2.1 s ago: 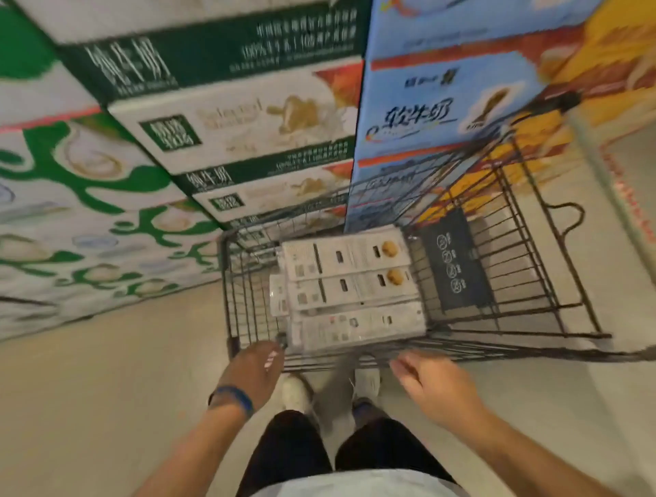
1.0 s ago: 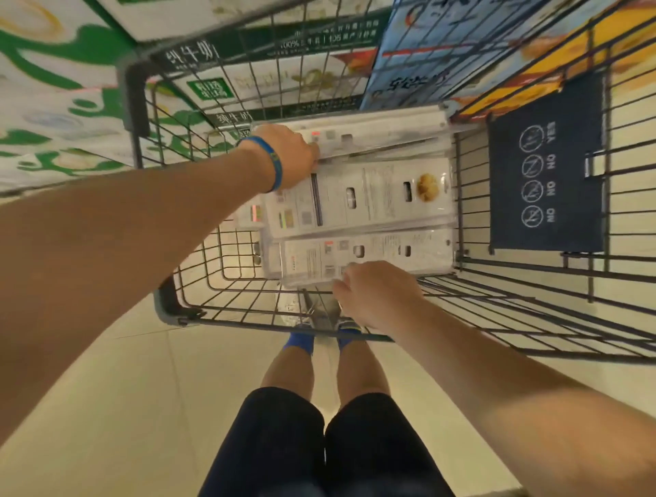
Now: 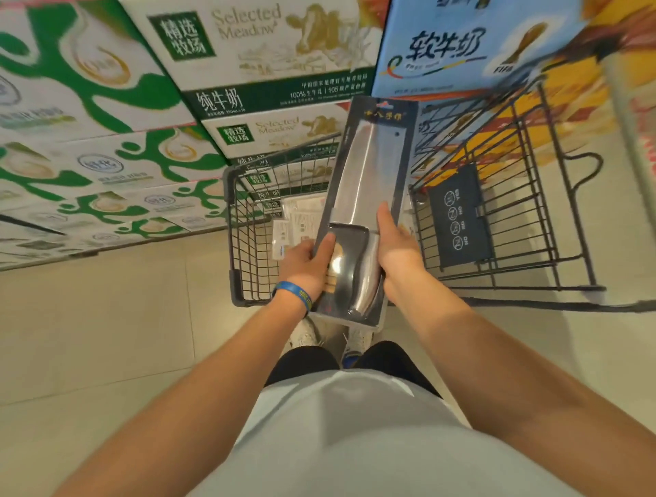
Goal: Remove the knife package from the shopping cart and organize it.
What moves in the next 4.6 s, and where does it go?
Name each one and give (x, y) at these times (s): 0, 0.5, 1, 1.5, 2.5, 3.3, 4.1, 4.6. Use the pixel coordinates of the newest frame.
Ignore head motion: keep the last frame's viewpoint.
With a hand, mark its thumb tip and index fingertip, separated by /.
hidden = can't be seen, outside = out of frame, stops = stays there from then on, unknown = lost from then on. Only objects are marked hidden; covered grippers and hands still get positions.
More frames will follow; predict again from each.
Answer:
packaged steel-handled cleaver with gold seal: (364, 210) (331, 214) (346, 194) (368, 166) (498, 125) (467, 217) stops
packaged steel-handled cleaver with gold seal: (305, 225) (305, 225) (305, 225) (305, 225) (305, 225) (305, 225) (305, 225) (349, 216)
folding wire child seat with dark flap: (459, 217) (459, 217) (463, 218) (456, 216) (446, 221) hidden (419, 205) (419, 205)
left hand: (330, 232)/(323, 262) (323, 211)/(321, 209) (344, 199)/(337, 196) (369, 205)/(369, 203) (431, 197)/(422, 169) (322, 222)/(330, 224) (322, 250)/(324, 230) (306, 259)/(323, 225)
right hand: (379, 198)/(380, 223) (357, 194)/(355, 232) (532, 187)/(573, 165) (406, 239)/(400, 234) (496, 200)/(503, 216) (404, 153)/(393, 159) (363, 257)/(361, 266) (365, 270)/(364, 283)

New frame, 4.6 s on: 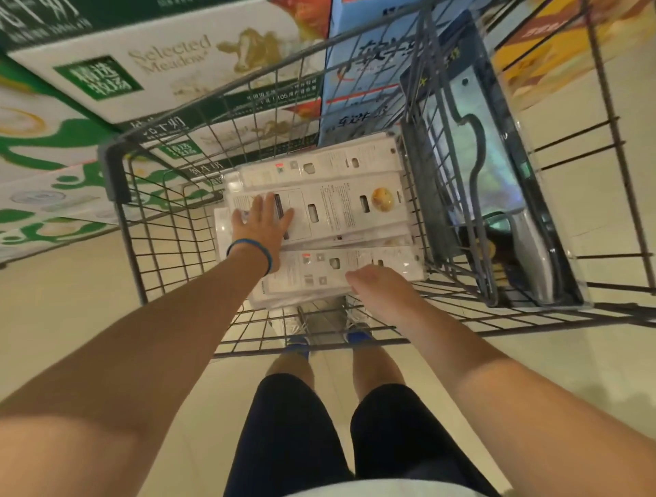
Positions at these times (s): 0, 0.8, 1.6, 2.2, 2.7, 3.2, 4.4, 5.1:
packaged steel-handled cleaver with gold seal: (320, 210) hidden hidden (532, 120) (468, 161) stops
packaged cleaver with gold calligraphy: hidden hidden (323, 230) (323, 230) (323, 230) (323, 230) (334, 212) (322, 237)
folding wire child seat with dark flap: (430, 195) (430, 195) (430, 195) (444, 196) (430, 196) (419, 196) stops
left hand: (268, 259)/(285, 207) (193, 283)/(184, 308) (437, 186)/(431, 217) (475, 217)/(472, 258) (347, 254)/(363, 296) (272, 259)/(282, 249) (293, 223)/(284, 214) (301, 248)/(308, 267)
right hand: (352, 275)/(353, 295) (269, 205)/(274, 213) outside (509, 179)/(511, 197) (518, 141)/(487, 152) (307, 259)/(306, 267) (303, 263)/(314, 268) (327, 210)/(330, 210)

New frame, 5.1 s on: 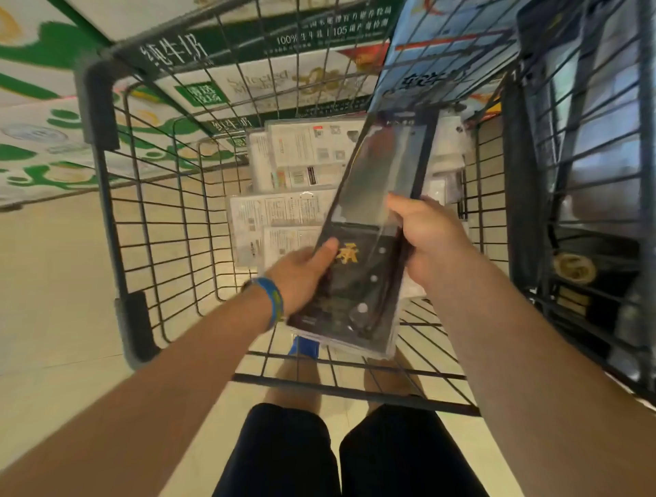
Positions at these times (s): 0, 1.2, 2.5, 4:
packaged cleaver with gold calligraphy: (367, 231) (192, 242) (86, 329) (68, 315)
wood-handled knife in white and yellow package: (381, 273) (381, 273) (381, 273) (270, 203)
left hand: (337, 241)/(340, 264) outside/(57, 59) outside (19, 295)/outside
right hand: (377, 195)/(380, 195) (156, 147)/(204, 205) (132, 324)/(146, 325) (266, 258)/(240, 190)

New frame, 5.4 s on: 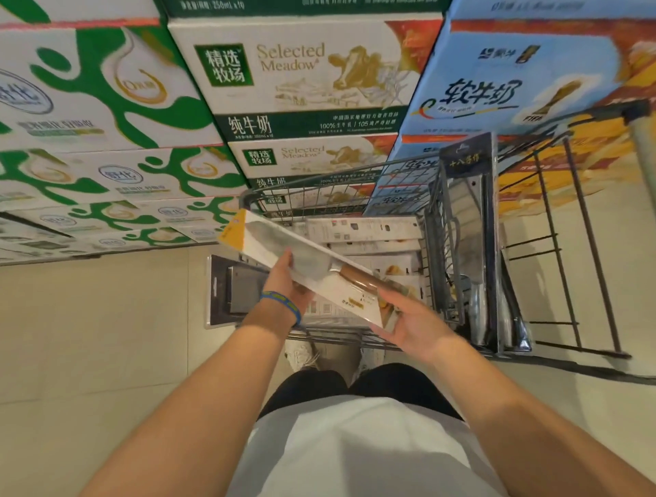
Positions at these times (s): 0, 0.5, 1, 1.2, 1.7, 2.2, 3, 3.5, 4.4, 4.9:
wood-handled knife in white and yellow package: (313, 268) (333, 259) (363, 228) stops
packaged cleaver with gold calligraphy: (395, 289) (395, 289) (395, 289) (395, 289) (358, 275) (374, 239) (486, 130) (393, 157) (246, 212) (252, 281)
left hand: (297, 250)/(306, 256) (324, 250)/(322, 253) (302, 291)/(298, 295) (311, 287)/(305, 294) (325, 262)/(321, 271) (317, 202)/(320, 212) (404, 143)/(369, 190) (416, 120)/(333, 113) (246, 148)/(220, 161) (253, 267)/(249, 252)
right hand: (379, 288)/(371, 286) (354, 260)/(352, 262) (359, 254)/(364, 256) (334, 284)/(344, 264) (322, 321)/(341, 266) (377, 235)/(376, 247) (538, 57)/(508, 72) (435, 125)/(467, 40) (285, 214)/(300, 187) (275, 297)/(269, 284)

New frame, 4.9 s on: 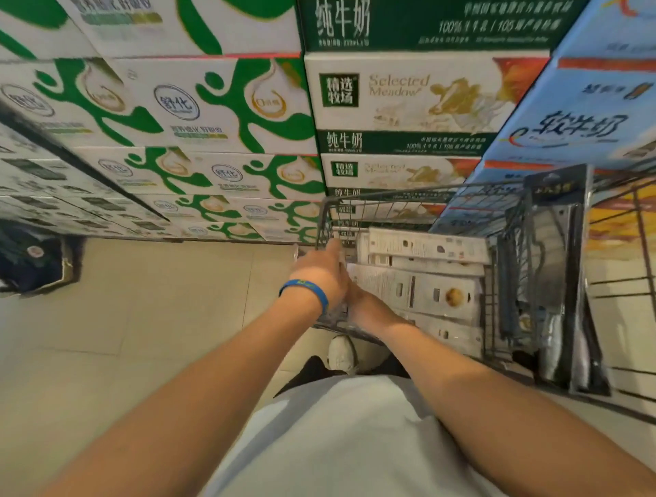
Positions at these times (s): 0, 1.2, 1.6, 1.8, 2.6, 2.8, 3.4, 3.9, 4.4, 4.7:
packaged cleaver with gold calligraphy: (333, 275) (338, 291) stops
wood-handled knife in white and yellow package: (436, 332) (436, 332) (436, 332) (415, 312) (438, 267) (438, 266) (416, 244) (423, 240) stops
packaged cleaver with gold calligraphy: (415, 292) (415, 292) (415, 292) (415, 292) (415, 292) (415, 292) (415, 292) (418, 281) (418, 272) (422, 268)
left hand: (337, 263)/(333, 249) (379, 301)/(373, 297) (384, 309)/(370, 310) (390, 288)/(389, 293) (396, 271)/(379, 278) (384, 273)/(359, 264) (365, 285)/(352, 286) (368, 292)/(362, 296) (374, 272)/(369, 286) (368, 251)/(367, 255)
right hand: (346, 295)/(340, 282) (408, 326)/(410, 321) (417, 334)/(423, 316) (410, 332)/(425, 301) (446, 255)/(435, 264) (440, 253)/(433, 261) (427, 241)/(421, 248) (405, 300)/(403, 313) (409, 285)/(403, 292) (418, 276)/(414, 278)

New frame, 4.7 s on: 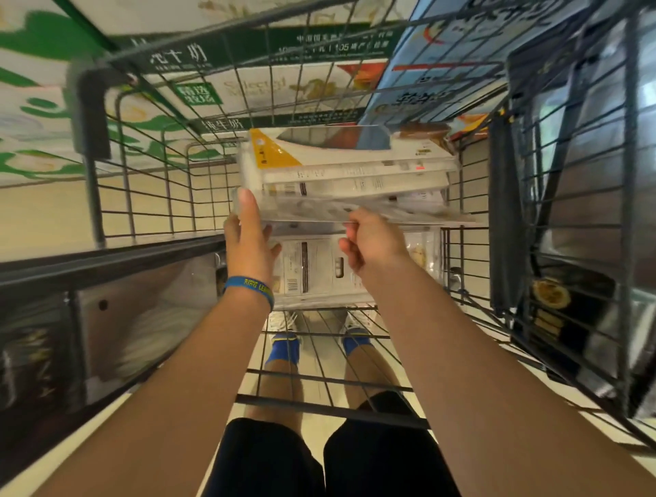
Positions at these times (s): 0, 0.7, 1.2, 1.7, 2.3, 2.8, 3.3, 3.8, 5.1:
packaged cleaver with gold calligraphy: (354, 212) (308, 194) outside hidden hidden hidden (131, 154) (115, 293) (68, 306)
left hand: (242, 191)/(251, 195) (308, 194)/(265, 162) unknown
right hand: (350, 218)/(343, 224) (394, 194)/(390, 218) (439, 214)/(475, 174) unknown

